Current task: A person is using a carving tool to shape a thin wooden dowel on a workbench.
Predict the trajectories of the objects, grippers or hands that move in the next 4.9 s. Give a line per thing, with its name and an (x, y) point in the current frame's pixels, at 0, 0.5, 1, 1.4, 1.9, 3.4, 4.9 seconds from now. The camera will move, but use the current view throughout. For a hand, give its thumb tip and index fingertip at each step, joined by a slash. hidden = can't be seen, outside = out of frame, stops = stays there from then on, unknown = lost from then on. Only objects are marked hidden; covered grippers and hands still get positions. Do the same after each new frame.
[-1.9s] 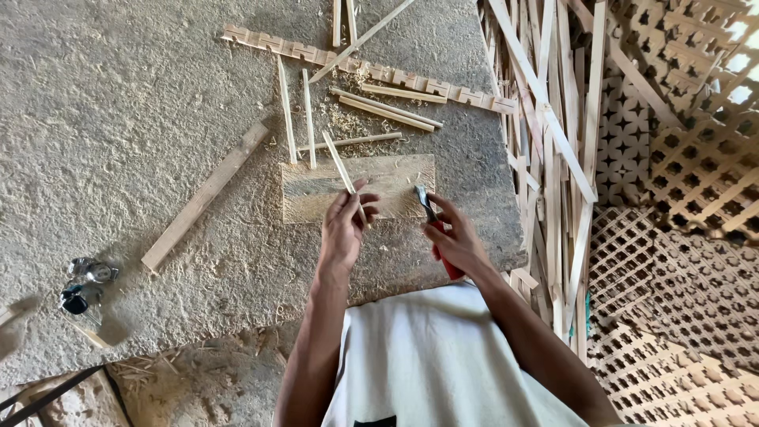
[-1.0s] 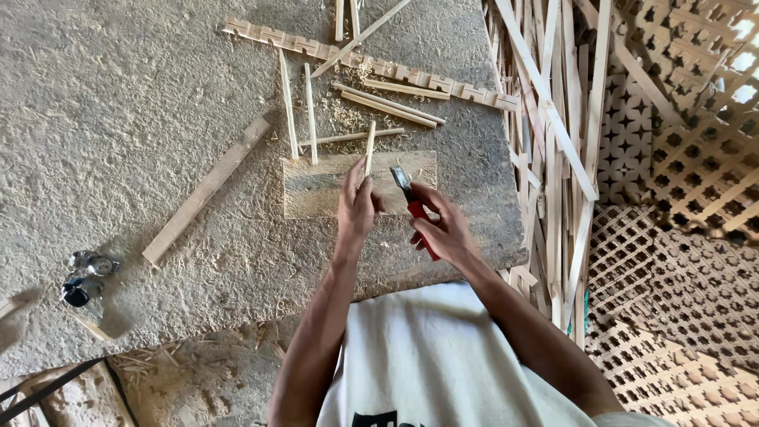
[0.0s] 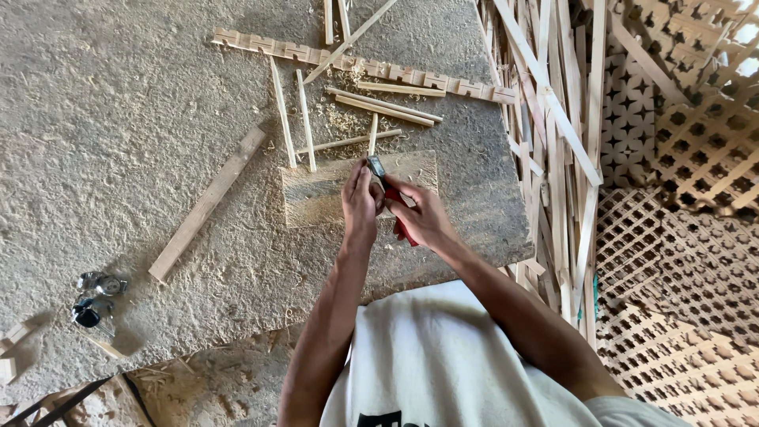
red-handled chisel: (391, 197) (391, 197) (389, 196) (389, 191) (388, 189) (419, 190) (415, 194)
thin wooden dowel: (371, 155) (371, 154) (370, 155) (370, 153) (371, 153) (353, 184) (364, 183)
left hand: (363, 171)/(367, 156) (366, 170)/(370, 156) (364, 167)/(368, 152) (365, 165)/(369, 149) (362, 165)/(364, 149) (351, 210)/(362, 205) (379, 198)/(378, 178)
right hand: (391, 200)/(388, 177) (392, 194)/(388, 174) (388, 195)/(384, 176) (388, 190)/(384, 171) (387, 191)/(383, 172) (433, 206)/(425, 181) (420, 218)/(417, 183)

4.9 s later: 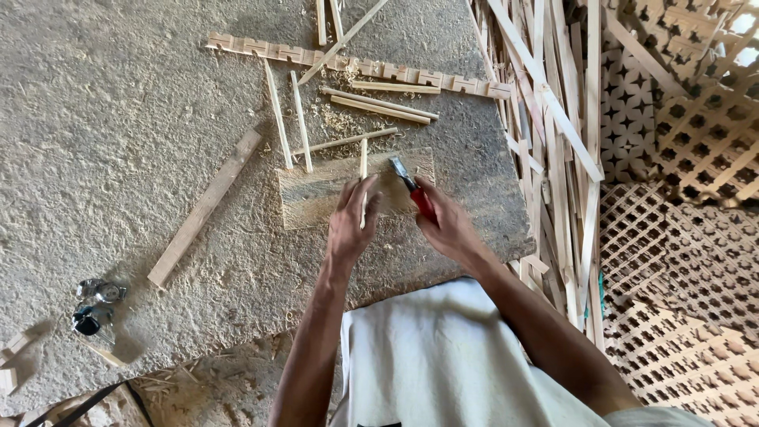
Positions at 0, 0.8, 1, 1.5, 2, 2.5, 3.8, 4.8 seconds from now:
red-handled chisel: (415, 192) (397, 181) (399, 181) (392, 177) (391, 177) (391, 178) (394, 183) (390, 167)
thin wooden dowel: (363, 181) (375, 163) stops
left hand: (379, 196)/(377, 176) (382, 179)/(377, 178) (381, 178)/(379, 175) (380, 177)/(379, 174) (384, 178)/(379, 172) (385, 177)/(380, 174) (380, 173)/(376, 177) (381, 171)/(378, 177)
right hand: (421, 216)/(417, 180) (402, 204)/(397, 173) (403, 200)/(398, 172) (392, 192)/(386, 164) (391, 194)/(384, 164) (394, 192)/(387, 166) (397, 200)/(393, 174) (391, 184)/(387, 158)

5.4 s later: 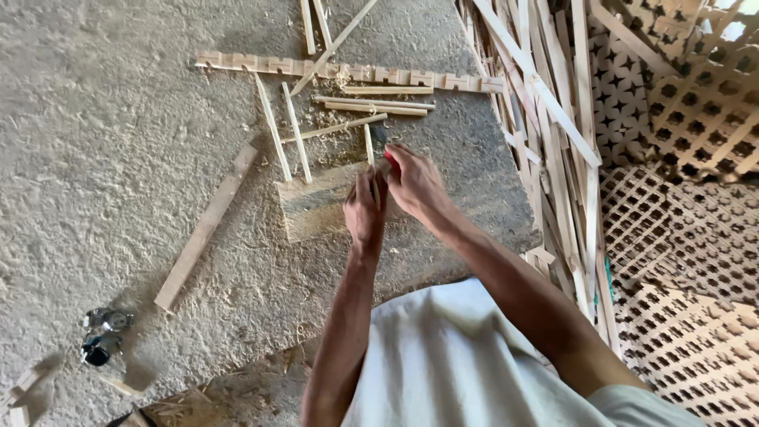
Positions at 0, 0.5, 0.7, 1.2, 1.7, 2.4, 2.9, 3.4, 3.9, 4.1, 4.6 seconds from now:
red-handled chisel: (390, 159) (420, 182) (437, 193) (430, 195) (406, 187) (400, 169) (403, 166) (407, 166) (400, 161) (397, 162) (394, 159)
thin wooden dowel: (370, 163) (376, 166) (375, 164) (375, 162) (361, 141) (362, 115) (362, 117) (367, 121) (361, 117) stops
left hand: (380, 176)/(377, 180) (389, 183)/(378, 170) (395, 191)/(368, 166) (377, 172)/(368, 167) (369, 173)/(375, 167) (370, 145)/(387, 152) (368, 143)/(383, 158) (371, 142)/(387, 166) (367, 130)/(383, 155) (370, 138)/(380, 156) (367, 138)/(379, 162)
right hand: (389, 173)/(386, 150) (424, 204)/(428, 168) (439, 220)/(444, 181) (435, 220)/(431, 185) (414, 213)/(406, 177) (404, 192)/(397, 160) (406, 189)/(399, 154) (411, 189)/(403, 155) (402, 182)/(392, 148) stops

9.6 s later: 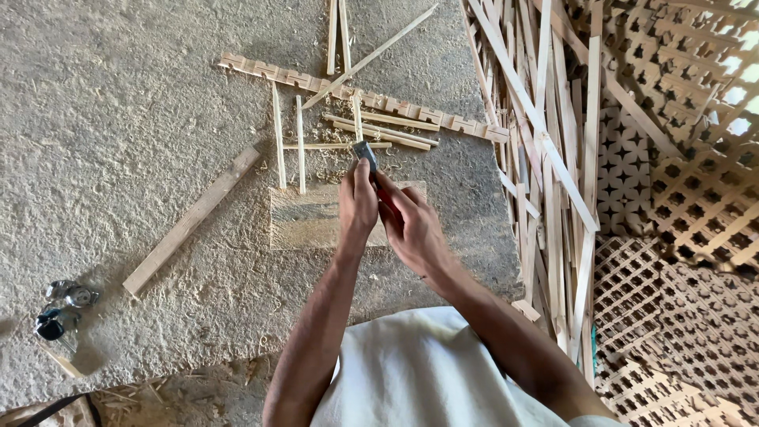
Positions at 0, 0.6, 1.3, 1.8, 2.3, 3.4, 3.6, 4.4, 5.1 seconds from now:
thin wooden dowel: (359, 139) (362, 140) (367, 141) (363, 141) (361, 145) (362, 150) (363, 150) (362, 157) (366, 172)
left hand: (370, 160)/(382, 178) (368, 158)/(382, 183) (370, 158)/(383, 192) (365, 162)/(379, 185) (361, 169)/(376, 188) (366, 159)/(375, 196) (367, 158)/(376, 196) (369, 167)/(378, 193) (376, 176)/(382, 217)

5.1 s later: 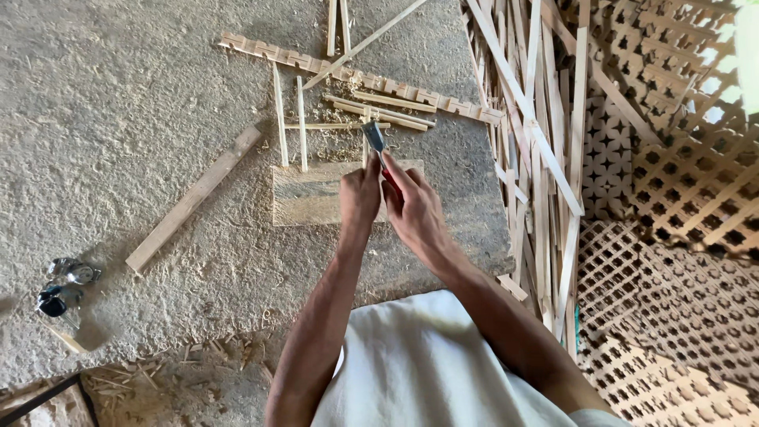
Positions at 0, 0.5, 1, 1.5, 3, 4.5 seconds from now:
red-handled chisel: (385, 167) (393, 181) (379, 186) (377, 187) (380, 181) (380, 176)
left hand: (375, 153)/(380, 193) (356, 156)/(364, 183) (361, 161)/(369, 186) (360, 161)/(366, 196) (367, 160)/(371, 196) (366, 161)/(370, 203)
right hand: (388, 188)/(385, 155) (396, 199)/(395, 168) (381, 206)/(380, 176) (375, 205)/(374, 172) (381, 198)/(376, 166) (382, 199)/(379, 164)

